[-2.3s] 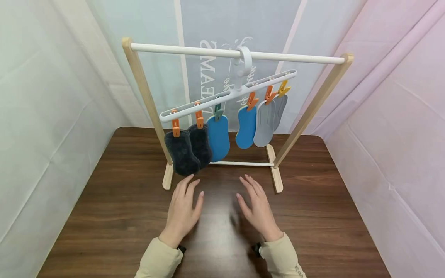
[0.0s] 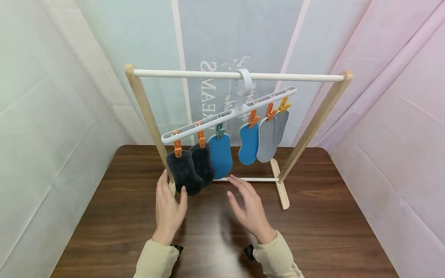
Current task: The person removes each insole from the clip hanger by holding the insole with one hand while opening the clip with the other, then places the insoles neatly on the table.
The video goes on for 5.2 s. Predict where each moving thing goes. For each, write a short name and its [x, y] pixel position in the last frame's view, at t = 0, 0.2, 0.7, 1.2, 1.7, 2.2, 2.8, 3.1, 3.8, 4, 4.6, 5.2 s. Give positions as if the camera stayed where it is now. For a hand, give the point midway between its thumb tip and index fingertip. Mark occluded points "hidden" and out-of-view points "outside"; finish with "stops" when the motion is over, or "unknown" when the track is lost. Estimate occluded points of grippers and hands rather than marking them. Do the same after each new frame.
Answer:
dark gray fleece insole: [184, 173] [184, 173] [184, 173] [186, 179] [187, 183] [187, 186] [187, 189] [187, 195] [186, 217] [185, 223] [188, 227] [188, 229]
left hand: [177, 179] [178, 176] [181, 179] [181, 183] [181, 183] [182, 189] [183, 194] [183, 201] [180, 214] [178, 218] [183, 218] [181, 225]
right hand: [231, 187] [230, 188] [226, 188] [209, 177] [188, 156] [183, 153] [183, 148] stops

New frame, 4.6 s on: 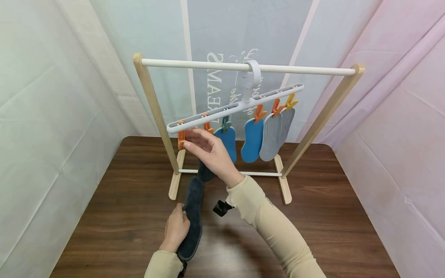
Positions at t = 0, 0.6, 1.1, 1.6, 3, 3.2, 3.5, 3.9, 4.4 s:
dark gray fleece insole: [193, 219] [193, 221] [193, 223] [195, 230] stops
dark gray fleece insole: [205, 171] [205, 171] [205, 171] [205, 171] [206, 156] [207, 157] [204, 163] [203, 169] [203, 169]
left hand: [187, 210] [186, 217] [184, 219] [189, 193] [204, 163] [203, 163] [201, 166] [201, 170] [201, 171]
right hand: [187, 138] [187, 139] [192, 144] [205, 144] [218, 138] [221, 137] [217, 134] [211, 130] [209, 129]

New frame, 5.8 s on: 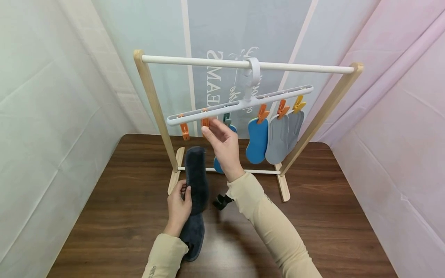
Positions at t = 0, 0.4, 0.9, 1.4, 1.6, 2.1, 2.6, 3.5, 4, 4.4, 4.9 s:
dark gray fleece insole: [197, 181] [190, 183] [189, 198] [192, 209] [192, 212] [192, 217] [192, 218] [194, 219] [197, 226] stops
left hand: [191, 186] [185, 187] [183, 197] [187, 205] [187, 205] [187, 210] [188, 211] [187, 211] [194, 199] [202, 181] [211, 167]
right hand: [208, 123] [207, 123] [207, 122] [211, 124] [212, 124] [215, 128] [217, 134] [224, 139] [227, 140] [229, 138] [232, 136]

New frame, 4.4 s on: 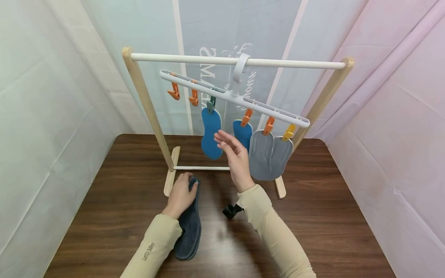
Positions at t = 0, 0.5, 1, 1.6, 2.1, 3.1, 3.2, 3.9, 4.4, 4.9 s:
blue insole: [211, 134] [211, 134] [211, 134] [213, 136] [213, 139] [215, 152] stops
left hand: [198, 180] [205, 166] [205, 151] [212, 137] [212, 135] [213, 147] stops
right hand: [223, 136] [226, 134] [227, 134] [228, 135] [228, 133] [228, 126] [226, 123] [221, 113] [219, 111] [220, 109]

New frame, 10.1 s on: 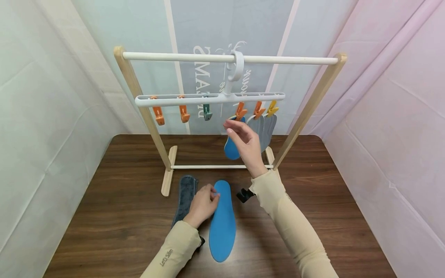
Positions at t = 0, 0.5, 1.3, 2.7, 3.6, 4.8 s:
blue insole: [232, 145] [232, 145] [232, 145] [233, 142] [232, 149] [227, 161]
left hand: [221, 195] [220, 168] [228, 144] [229, 148] [229, 152] [227, 162]
right hand: [230, 126] [240, 130] [246, 131] [249, 123] [240, 109] [242, 106]

